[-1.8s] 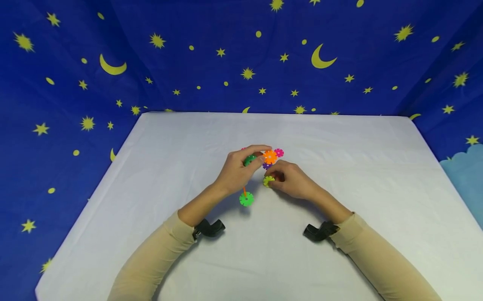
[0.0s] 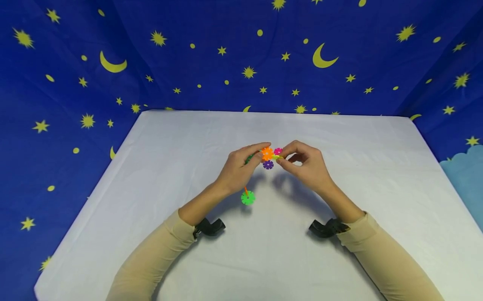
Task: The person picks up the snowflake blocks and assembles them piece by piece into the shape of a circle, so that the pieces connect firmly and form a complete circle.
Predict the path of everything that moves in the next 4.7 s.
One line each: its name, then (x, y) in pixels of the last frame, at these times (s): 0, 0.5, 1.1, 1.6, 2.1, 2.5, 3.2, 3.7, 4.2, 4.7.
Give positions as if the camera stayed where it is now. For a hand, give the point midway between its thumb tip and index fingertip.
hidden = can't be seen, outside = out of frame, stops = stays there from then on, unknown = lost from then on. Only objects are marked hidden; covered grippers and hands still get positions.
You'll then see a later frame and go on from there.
multicolored chain of snowflake blocks: (248, 164) (247, 192) (253, 179) (252, 181) (247, 183) stops
yellow snowflake block: (276, 157) (275, 158) (275, 156) (273, 157) (269, 155) stops
purple snowflake block: (268, 165) (268, 165) (268, 165) (268, 165) (268, 165) (268, 165) (269, 165) (273, 167) (274, 162) (279, 156)
right hand: (279, 160) (277, 162) (278, 159) (275, 159) (274, 155) (272, 157) (268, 163) (270, 167) (274, 159) (278, 152)

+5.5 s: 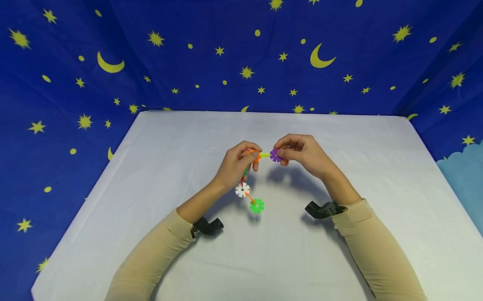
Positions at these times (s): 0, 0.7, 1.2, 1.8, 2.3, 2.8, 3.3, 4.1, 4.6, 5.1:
purple snowflake block: (276, 155) (275, 156) (272, 156) (270, 157) (270, 154) (267, 157) stops
right hand: (276, 150) (274, 152) (273, 153) (270, 155) (269, 150) (266, 151) (273, 144) (280, 147) (279, 152) (272, 152)

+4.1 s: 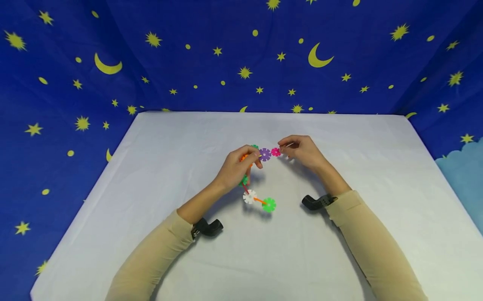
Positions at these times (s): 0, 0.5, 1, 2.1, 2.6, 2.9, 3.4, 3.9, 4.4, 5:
purple snowflake block: (265, 155) (265, 156) (265, 155) (261, 150) (260, 149) (260, 150) (260, 151) (258, 153) (255, 151) (252, 149)
pink snowflake block: (275, 152) (275, 152) (274, 153) (274, 147) (271, 150) (270, 151) (267, 152) (263, 153) (261, 152) (260, 149)
left hand: (259, 155) (260, 157) (258, 157) (257, 146) (255, 145) (255, 145) (255, 145) (255, 148) (254, 146) (251, 144)
right hand: (278, 147) (277, 152) (270, 152) (274, 150) (272, 153) (270, 153) (267, 154) (266, 156) (262, 154) (269, 143)

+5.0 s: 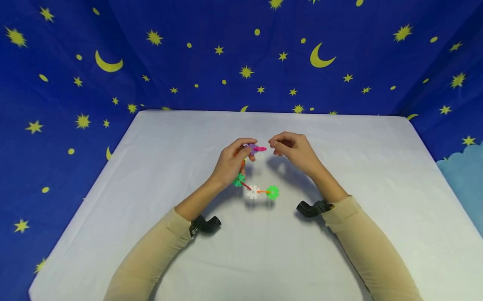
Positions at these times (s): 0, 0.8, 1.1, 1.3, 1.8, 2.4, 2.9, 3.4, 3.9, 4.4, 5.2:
white snowflake block: hidden (257, 155) (257, 155) (259, 155) (262, 155) (270, 149) (270, 151) (270, 151) (270, 151) (269, 155) (267, 158)
right hand: (270, 143) (259, 155) (259, 155) (259, 155) (263, 153) (270, 146) (270, 148) (270, 148) (270, 148) (269, 151) (266, 155)

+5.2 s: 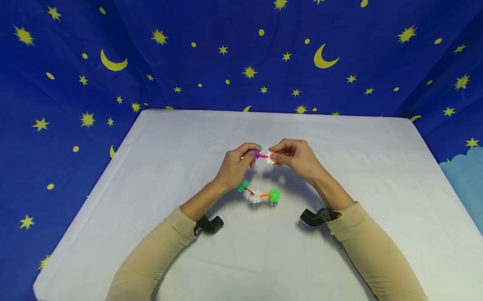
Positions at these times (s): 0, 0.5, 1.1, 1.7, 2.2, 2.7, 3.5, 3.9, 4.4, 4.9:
purple snowflake block: (254, 154) (249, 152) (246, 153) (242, 151) (244, 150) (245, 151) (248, 153) (246, 151) hidden hidden
pink snowflake block: (263, 156) (262, 154) (258, 154) (249, 147) (250, 147) (252, 148) (254, 150) (252, 148) (256, 150) (256, 150)
white snowflake block: (270, 158) (269, 154) (263, 154) (259, 145) (259, 143) (261, 145) stops
green snowflake block: (259, 147) (259, 147) (259, 147) (259, 147) (259, 147) hidden hidden (263, 153) (267, 153) (274, 152)
left hand: (255, 152) (257, 151) (257, 153) (249, 142) (247, 139) (248, 140) (251, 145) (250, 142) (254, 148) (254, 149)
right hand: (269, 155) (267, 150) (262, 149) (265, 138) (262, 145) (259, 146) (255, 152) (258, 154) (261, 156) (268, 152)

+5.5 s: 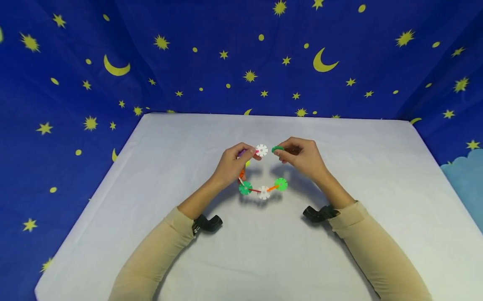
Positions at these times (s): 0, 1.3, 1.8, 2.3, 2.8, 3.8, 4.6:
purple snowflake block: hidden hidden (246, 163) (244, 165) (236, 160) stops
pink snowflake block: (256, 153) (255, 153) (251, 152) (249, 153) (242, 156) stops
white snowflake block: (261, 150) (261, 152) (261, 152) (256, 154) (245, 146) stops
green snowflake block: (278, 150) (268, 153) (269, 153) (264, 153) (254, 145) stops
left hand: (254, 152) (256, 147) (256, 149) (254, 149) (242, 144) stops
right hand: (275, 152) (267, 158) (268, 157) (264, 156) (270, 147) (247, 160) (247, 160)

